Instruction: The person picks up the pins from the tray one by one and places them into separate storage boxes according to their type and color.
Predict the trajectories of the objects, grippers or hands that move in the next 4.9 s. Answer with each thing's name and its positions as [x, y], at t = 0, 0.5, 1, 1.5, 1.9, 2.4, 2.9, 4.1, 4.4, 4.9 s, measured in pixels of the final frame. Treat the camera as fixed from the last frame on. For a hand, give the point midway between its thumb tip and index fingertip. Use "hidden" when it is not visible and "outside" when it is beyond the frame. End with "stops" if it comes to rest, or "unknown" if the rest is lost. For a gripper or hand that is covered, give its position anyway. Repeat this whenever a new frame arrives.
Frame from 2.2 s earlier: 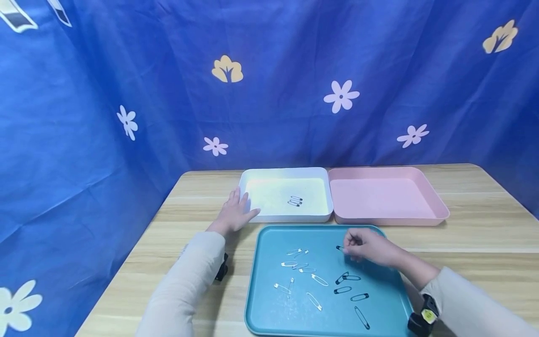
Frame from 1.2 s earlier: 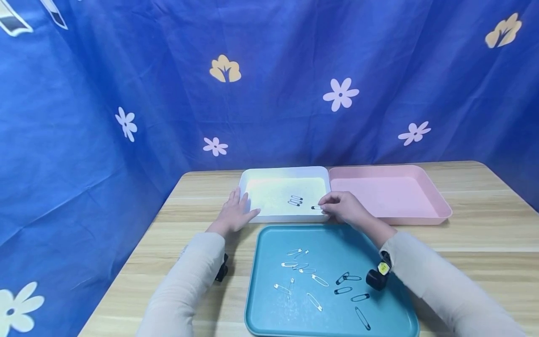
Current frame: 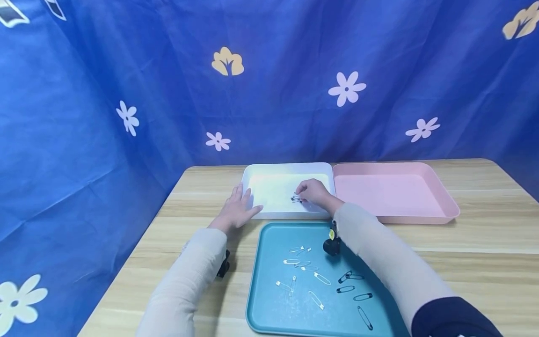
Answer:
right hand: [284, 196] [283, 199] [285, 195] [289, 193] [295, 197] [308, 210] [323, 224] [343, 275] stops

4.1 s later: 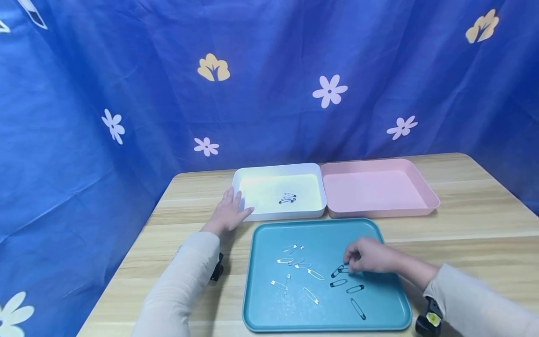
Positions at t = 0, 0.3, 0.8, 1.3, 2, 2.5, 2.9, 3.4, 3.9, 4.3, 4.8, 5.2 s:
black safety pin: [345, 271] [345, 271] [345, 267] [337, 252] [317, 212] [304, 195] [292, 190] [283, 189] [281, 192] stops
right hand: [334, 269] [335, 273] [336, 269] [329, 255] [308, 216] [294, 199] [281, 193] [273, 192] [270, 195] [270, 194] [277, 189] [285, 191]

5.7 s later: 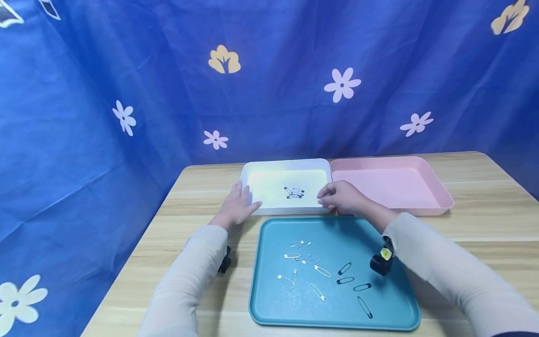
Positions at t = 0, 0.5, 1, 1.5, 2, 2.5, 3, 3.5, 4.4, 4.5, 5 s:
black safety pin: [344, 269] [344, 269] [344, 269] [344, 269] [345, 272] [339, 258] [322, 220] [306, 192] [295, 184] stops
right hand: [305, 201] [320, 227] [328, 252] [332, 267] [335, 271] [331, 257] [314, 222] [296, 195] [285, 185] stops

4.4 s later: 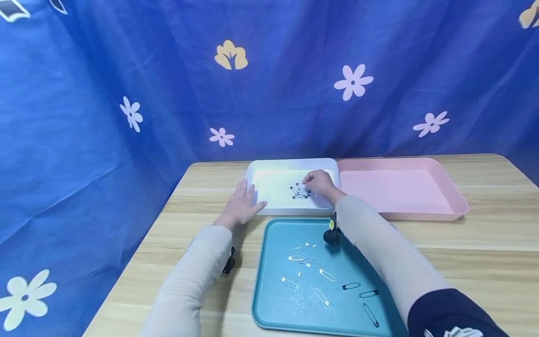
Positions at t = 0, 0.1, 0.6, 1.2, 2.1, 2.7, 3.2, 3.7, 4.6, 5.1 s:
black safety pin: [351, 286] [351, 286] [351, 286] [351, 286] [351, 286] [351, 286] [351, 286] [349, 288] [347, 286] [339, 269]
right hand: [291, 185] [291, 186] [290, 186] [294, 184] [308, 212] [327, 248] [335, 283] [338, 291] [339, 287] [330, 271]

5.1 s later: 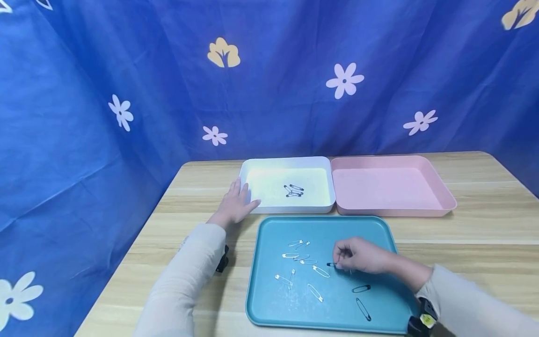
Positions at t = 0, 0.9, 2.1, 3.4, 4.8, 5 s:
black safety pin: [332, 265] [311, 204] [296, 187] [295, 187] hidden hidden
right hand: [323, 267] [300, 207] [288, 184] [287, 183] [313, 217] [319, 226]

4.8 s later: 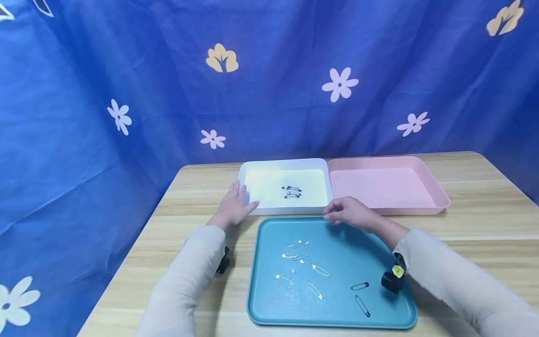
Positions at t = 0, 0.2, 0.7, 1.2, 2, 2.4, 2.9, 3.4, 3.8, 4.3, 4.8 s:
black safety pin: [360, 286] [360, 286] [360, 286] [360, 286] [360, 290] [357, 278] [342, 249] [323, 230] [304, 209] [286, 192] [283, 189]
right hand: [311, 217] [317, 226] [330, 252] [345, 275] [354, 291] [350, 279] [334, 252] [313, 232] [293, 211] [277, 193] [273, 190]

